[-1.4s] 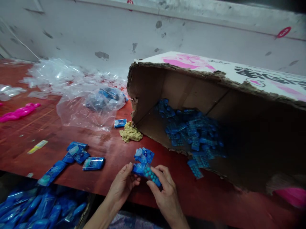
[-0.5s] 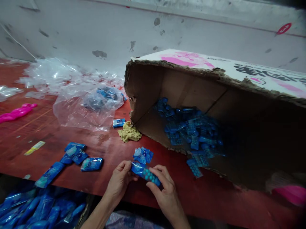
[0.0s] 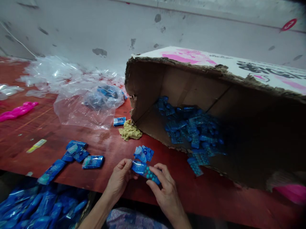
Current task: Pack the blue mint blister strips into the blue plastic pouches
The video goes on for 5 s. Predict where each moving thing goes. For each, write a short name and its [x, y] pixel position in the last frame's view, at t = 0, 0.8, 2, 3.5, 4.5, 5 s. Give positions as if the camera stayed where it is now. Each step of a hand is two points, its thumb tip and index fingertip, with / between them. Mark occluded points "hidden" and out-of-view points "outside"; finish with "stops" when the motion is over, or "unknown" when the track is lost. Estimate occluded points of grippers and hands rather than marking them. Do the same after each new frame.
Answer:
blue printed plastic pouch: [139, 167] [139, 168] [145, 174] [102, 149] stops
blue mint blister strip: [152, 176] [146, 175] hidden hidden hidden hidden
blue printed plastic pouch: hidden hidden hidden [142, 159] [145, 165] [147, 164]
left hand: [133, 161]/[132, 166] [140, 163]/[143, 160] [146, 173]/[152, 170] [140, 159]/[142, 159] [146, 159]/[146, 161] [148, 159]/[147, 161]
right hand: [151, 181]/[148, 169] [147, 180]/[149, 163] [147, 194]/[152, 158] [146, 163]/[144, 157] [150, 161]/[149, 168] [153, 161]/[150, 167]

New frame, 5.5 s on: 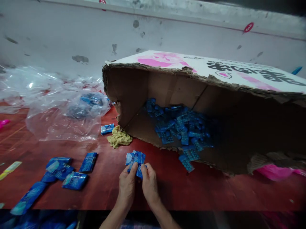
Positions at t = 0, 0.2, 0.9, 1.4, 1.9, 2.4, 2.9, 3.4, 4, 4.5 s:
blue printed plastic pouch: [138, 170] [139, 171] [140, 175] [133, 172] [134, 172] [135, 174] [132, 174] stops
blue mint blister strip: [186, 163] [186, 163] [186, 163] [182, 159] [162, 160] [154, 161] [154, 161] [149, 169] [145, 173] [143, 176]
left hand: [138, 164]/[139, 168] [140, 166]/[140, 170] [137, 170]/[138, 174] [131, 170]/[130, 175] [130, 169]/[130, 174] [132, 169]/[135, 174] [129, 169]/[131, 176] [128, 169]/[128, 176] [128, 168]/[130, 175] [130, 167]/[132, 169]
right hand: [143, 165]/[141, 173] [144, 164]/[145, 175] [145, 173]/[145, 157] [182, 161]/[184, 154] [163, 156]/[162, 149] [144, 175]/[143, 159] [143, 175]/[139, 161] [147, 174]/[145, 164] [145, 180]/[140, 168] [141, 179]/[139, 171]

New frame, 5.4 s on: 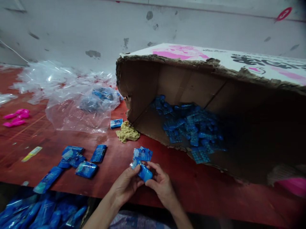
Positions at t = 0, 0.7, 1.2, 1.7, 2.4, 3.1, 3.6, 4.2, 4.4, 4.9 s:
blue printed plastic pouch: [142, 170] [144, 176] [146, 175] [100, 160] [91, 164] [81, 169] stops
blue printed plastic pouch: hidden hidden hidden hidden hidden [142, 152] [139, 160] [141, 161] [142, 159] [145, 167]
left hand: [141, 166]/[145, 164] [143, 175]/[150, 168] [145, 173]/[150, 169] [108, 162]/[100, 155] [108, 157]/[105, 149] [137, 165]/[137, 162] [141, 164]/[141, 162] unknown
right hand: [144, 181]/[146, 163] [147, 195]/[149, 162] [151, 188]/[150, 161] [149, 168]/[146, 158] [145, 155]/[144, 154] [144, 155]/[144, 153] [146, 163]/[143, 161] [146, 159]/[144, 162] [148, 160]/[145, 163] [156, 160]/[154, 169]

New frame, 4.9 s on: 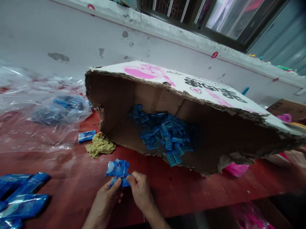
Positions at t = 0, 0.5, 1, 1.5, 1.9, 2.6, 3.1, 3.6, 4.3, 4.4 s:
blue printed plastic pouch: [120, 182] [121, 183] [121, 183] [121, 185] [120, 185] [121, 187] [122, 183] [122, 192] [123, 190] [122, 188]
blue mint blister strip: hidden [165, 159] [140, 174] [135, 177] [131, 184] [124, 193] [127, 185] hidden hidden hidden
left hand: [123, 178]/[121, 181] [117, 182]/[116, 188] [116, 181]/[117, 189] [117, 182]/[118, 191] [116, 182]/[118, 189] [117, 183]/[123, 181] [121, 181]/[122, 182] [120, 189]/[126, 187] [122, 188]/[129, 187] [120, 186]/[126, 186]
right hand: [132, 172]/[131, 182] [164, 162]/[165, 153] [144, 174]/[146, 159] [137, 181]/[140, 164] [131, 193]/[136, 176] [124, 202]/[128, 177] [130, 190]/[129, 179] [124, 206]/[129, 176] [127, 201]/[128, 177] [125, 201]/[125, 177]

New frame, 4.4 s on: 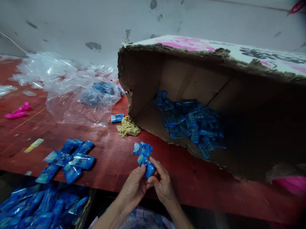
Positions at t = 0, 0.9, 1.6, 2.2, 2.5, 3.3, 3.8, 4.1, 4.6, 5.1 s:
blue printed plastic pouch: [146, 167] [97, 149] stops
blue printed plastic pouch: hidden hidden [141, 148] [140, 156] [142, 153] [147, 157] [144, 162] [143, 161] [142, 162] [139, 161]
blue mint blister strip: hidden hidden hidden hidden hidden hidden [199, 150] [182, 149] [156, 160] [155, 163]
left hand: [145, 164]/[151, 166] [117, 142]/[117, 140] [136, 157]/[135, 155] [141, 153]/[141, 155] [145, 151]/[145, 154] [149, 156]/[147, 156] [142, 158]/[140, 163] [141, 159]/[139, 163] [140, 159]/[140, 164] [136, 158]/[137, 163]
right hand: [150, 179]/[150, 158] [127, 131]/[129, 129] [144, 153]/[141, 153] [144, 153]/[142, 158] [149, 151]/[147, 155] [152, 152]/[152, 162] [199, 148]/[203, 144] [183, 149]/[185, 140] [159, 164]/[162, 151] [156, 169]/[163, 158]

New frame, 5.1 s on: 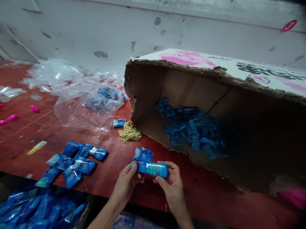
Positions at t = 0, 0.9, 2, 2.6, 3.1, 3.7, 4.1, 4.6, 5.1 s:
blue printed plastic pouch: [141, 167] [140, 168] [144, 169] [148, 174] [149, 174] [148, 172] [147, 170] [133, 167] [102, 171]
blue mint blister strip: [156, 170] [153, 174] [148, 177] hidden hidden hidden hidden hidden hidden
left hand: [138, 164]/[138, 170] [140, 162]/[139, 164] [144, 164]/[147, 165] [148, 173]/[155, 170] [151, 174]/[156, 175] [153, 176]/[157, 174] [152, 175]/[156, 175] [136, 171]/[139, 168] [127, 163]/[126, 157]
right hand: [158, 176]/[164, 165] [152, 180]/[159, 171] [148, 181]/[155, 166] [146, 189]/[157, 161] [149, 184]/[156, 162] [153, 185]/[154, 163] [149, 182]/[152, 164] [142, 183]/[143, 167] [147, 155]/[145, 153]

